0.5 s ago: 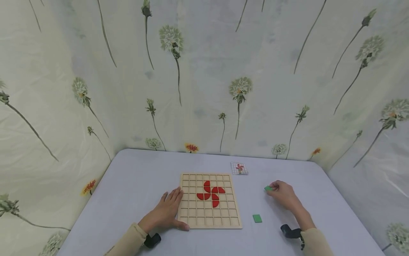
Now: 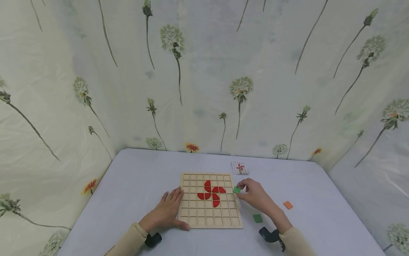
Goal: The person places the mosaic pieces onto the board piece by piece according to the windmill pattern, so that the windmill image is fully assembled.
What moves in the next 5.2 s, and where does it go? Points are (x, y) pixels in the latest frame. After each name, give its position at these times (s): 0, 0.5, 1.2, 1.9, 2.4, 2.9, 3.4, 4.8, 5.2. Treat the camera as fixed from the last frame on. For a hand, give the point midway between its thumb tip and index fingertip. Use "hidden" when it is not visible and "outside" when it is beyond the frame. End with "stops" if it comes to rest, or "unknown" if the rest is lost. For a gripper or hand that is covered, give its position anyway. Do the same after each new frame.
green square mosaic tile: (236, 190) (213, 199) (209, 203) stops
orange square mosaic tile: (288, 205) (288, 205) (288, 205) (288, 205) (288, 205) (288, 205) (288, 205) (233, 195) (215, 206)
right hand: (243, 189) (221, 198) (217, 201) (216, 201) (248, 192) (289, 193) (294, 200) (239, 194) (221, 204)

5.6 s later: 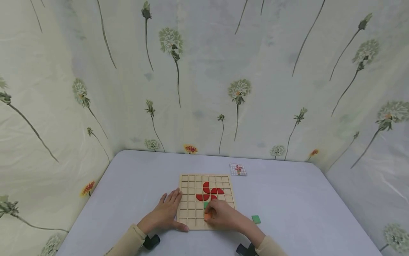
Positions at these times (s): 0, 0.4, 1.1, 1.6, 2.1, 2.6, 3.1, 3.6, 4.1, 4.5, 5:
green square mosaic tile: (256, 219) (256, 219) (256, 219) (256, 219) (256, 219) (256, 219) (256, 219) (256, 219) (256, 218) (251, 213) (224, 212)
right hand: (214, 213) (214, 212) (214, 210) (214, 210) (217, 207) (237, 200) (256, 205) (261, 212) (262, 214) (257, 211) (231, 210)

